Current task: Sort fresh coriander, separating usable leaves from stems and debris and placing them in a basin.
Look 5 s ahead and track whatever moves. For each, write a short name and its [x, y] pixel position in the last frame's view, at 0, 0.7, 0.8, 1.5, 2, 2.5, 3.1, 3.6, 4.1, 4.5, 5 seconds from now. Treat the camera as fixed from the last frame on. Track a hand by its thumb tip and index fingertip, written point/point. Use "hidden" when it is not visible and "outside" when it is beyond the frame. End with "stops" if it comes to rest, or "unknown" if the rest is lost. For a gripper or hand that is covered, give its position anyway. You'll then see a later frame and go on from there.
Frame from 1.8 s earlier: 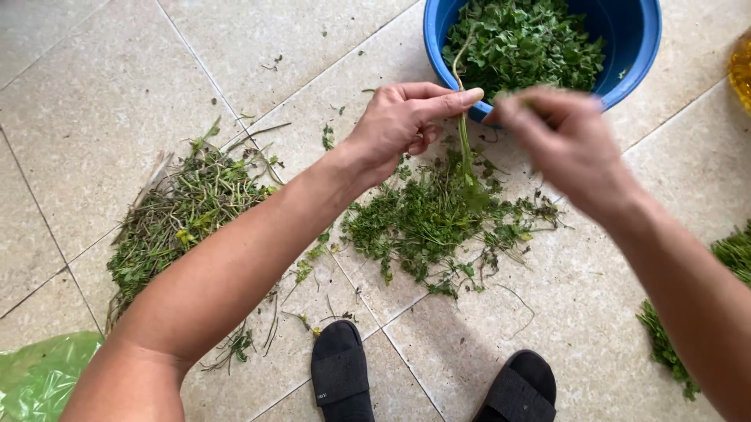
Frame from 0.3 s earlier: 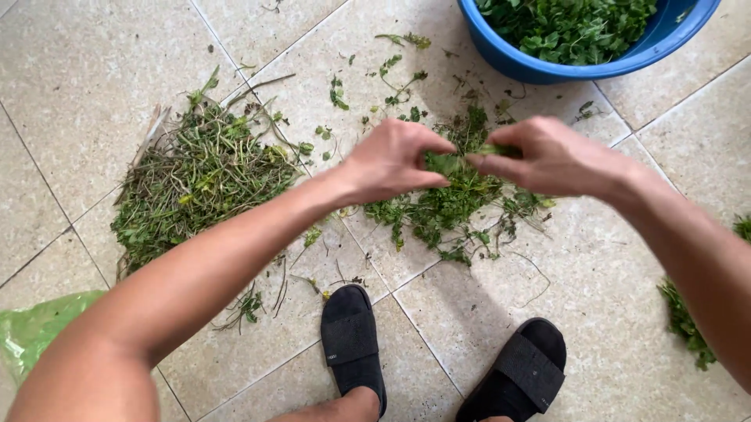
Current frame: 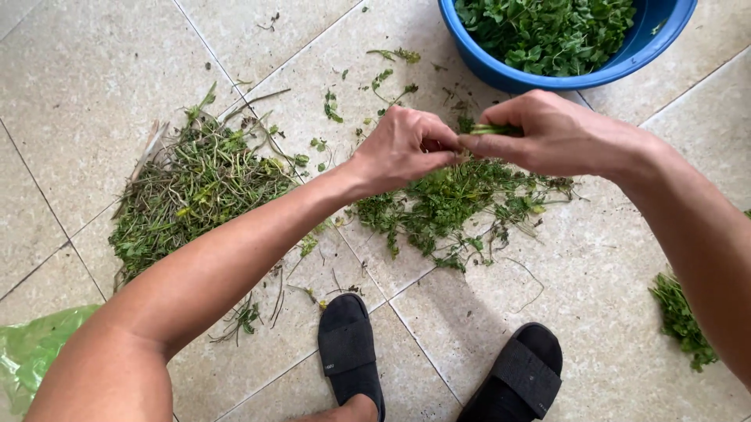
bunch of trimmed coriander: [495, 130] [473, 105] [479, 98] [466, 141] [551, 60] [562, 57] [529, 96] [517, 97] [515, 95] [499, 95] [479, 134]
coriander sprig with yellow leaves: hidden hidden hidden hidden [470, 114] [499, 104] [469, 98] [468, 85] [475, 77] [474, 78] hidden
left hand: [457, 153]/[459, 144] [450, 80]/[446, 83] [448, 76]/[445, 76] [317, 189]/[294, 203] [456, 174]/[450, 175] [494, 114]/[493, 103] [465, 77]/[465, 77] [466, 81]/[469, 87] [466, 78]/[471, 89] [468, 76]/[475, 81] [359, 129]/[356, 139]
right hand: [470, 145]/[489, 161] [468, 111]/[470, 110] [469, 96]/[468, 106] [453, 149]/[471, 140] [500, 60]/[506, 76] [514, 46]/[505, 67] [489, 112]/[485, 120] [482, 107]/[470, 101] [487, 101]/[479, 111] [482, 93]/[480, 103] [475, 104]/[460, 120]

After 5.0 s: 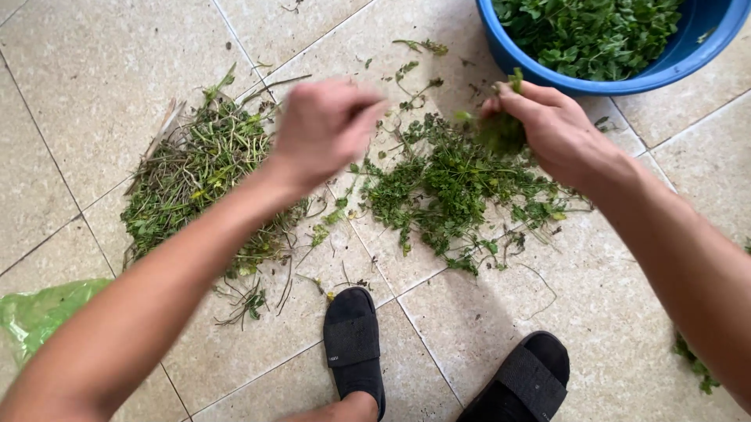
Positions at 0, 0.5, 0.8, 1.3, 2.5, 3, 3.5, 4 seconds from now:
bunch of trimmed coriander: [505, 123] [497, 136] [532, 99] [536, 102] [527, 178] [601, 99] [522, 110] [508, 149]
left hand: [377, 110]/[374, 121] [339, 163]/[325, 168] [463, 127]/[466, 98] [491, 61]/[487, 57] [432, 172]/[444, 153] [496, 97]/[492, 94] [485, 61]/[481, 64] [461, 96]/[462, 94]
right hand: [504, 91]/[485, 107] [478, 141]/[492, 152] [498, 108]/[497, 112] [514, 95]/[494, 105] [509, 197]/[521, 207] [567, 91]/[544, 115] [510, 100]/[495, 123] [499, 128]/[486, 147]

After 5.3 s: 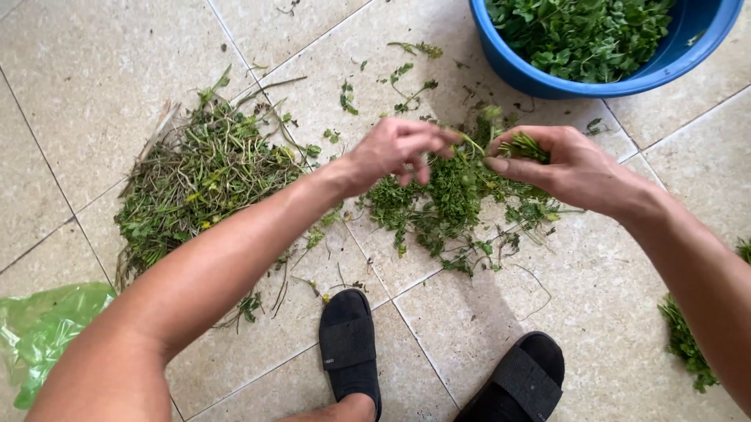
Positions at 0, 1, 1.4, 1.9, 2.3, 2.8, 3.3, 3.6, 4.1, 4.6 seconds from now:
bunch of trimmed coriander: [522, 148] [526, 86] [519, 98] [537, 148] [497, 136] [602, 59] [567, 84] [546, 105] [523, 122] [513, 117]
long leafy coriander sprig: hidden hidden hidden hidden [462, 177] [482, 114] [481, 128] [483, 108] [488, 93] [507, 112]
left hand: [433, 148]/[449, 143] [502, 41]/[498, 44] [496, 53]/[491, 60] [270, 199]/[250, 198] [389, 161]/[382, 158] [429, 189]/[424, 186] [494, 118]/[496, 108] [488, 71]/[481, 74] [482, 69]/[478, 69] [500, 92]/[495, 88]
right hand: [494, 169]/[492, 168] [494, 82]/[482, 95] [510, 74]/[492, 96] [520, 129]/[512, 142] [482, 152]/[486, 150] [544, 68]/[550, 72] [520, 102]/[515, 102] [510, 107]/[507, 112] [493, 120]/[487, 127] [515, 99]/[503, 115]

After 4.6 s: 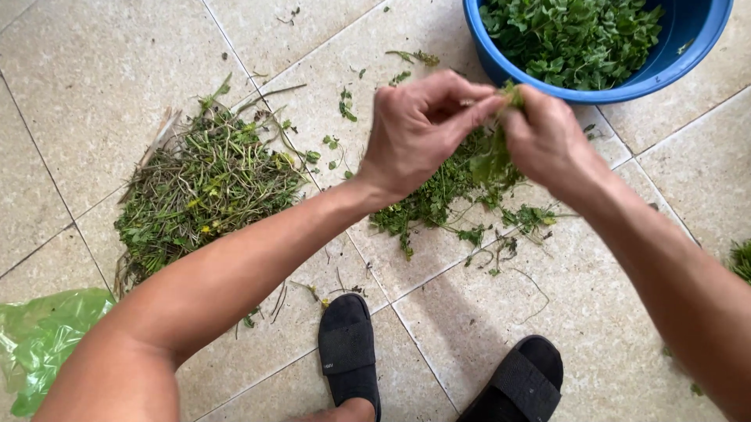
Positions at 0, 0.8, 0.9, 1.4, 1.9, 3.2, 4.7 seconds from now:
bunch of trimmed coriander: [502, 123] [436, 180] [453, 189] [617, 189] [608, 170] [566, 110] [495, 114]
coriander sprig with root: hidden hidden hidden [424, 189] [430, 169] [518, 103] [462, 104]
left hand: [485, 98]/[482, 94] [352, 210]/[355, 196] [372, 214]/[375, 198] [414, 205]/[403, 191] [428, 159]/[428, 162] [417, 184]/[392, 198] [465, 76]/[464, 86]
right hand: [504, 106]/[493, 121] [434, 195]/[438, 174] [459, 204]/[464, 192] [600, 220]/[602, 209] [581, 197]/[580, 172] [530, 91]/[516, 109] [481, 105]/[466, 130]

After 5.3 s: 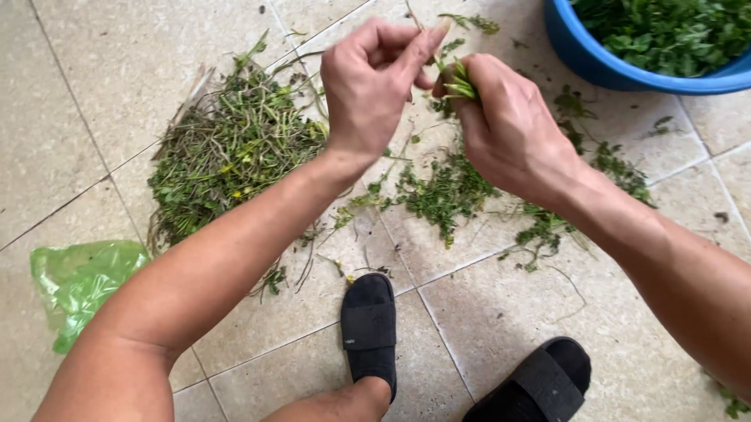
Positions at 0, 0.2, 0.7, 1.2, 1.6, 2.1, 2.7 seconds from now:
bunch of trimmed coriander: [461, 84] [447, 66] [490, 127] [531, 146] [559, 114] [571, 85] [562, 110]
thin coriander sprig: hidden hidden [404, 149] [426, 135] [462, 90] [522, 103] [527, 70]
left hand: [438, 40]/[433, 50] [421, 51]/[419, 56] [293, 168]/[276, 170] [407, 137]/[405, 138] [455, 51]/[466, 38] [510, 55]/[517, 34] [516, 43]/[517, 37]
right hand: [465, 89]/[465, 92] [441, 73]/[439, 85] [487, 95]/[467, 114] [518, 115]/[507, 128] [535, 89]/[514, 106] [532, 83]/[520, 93] [543, 82]/[514, 98]

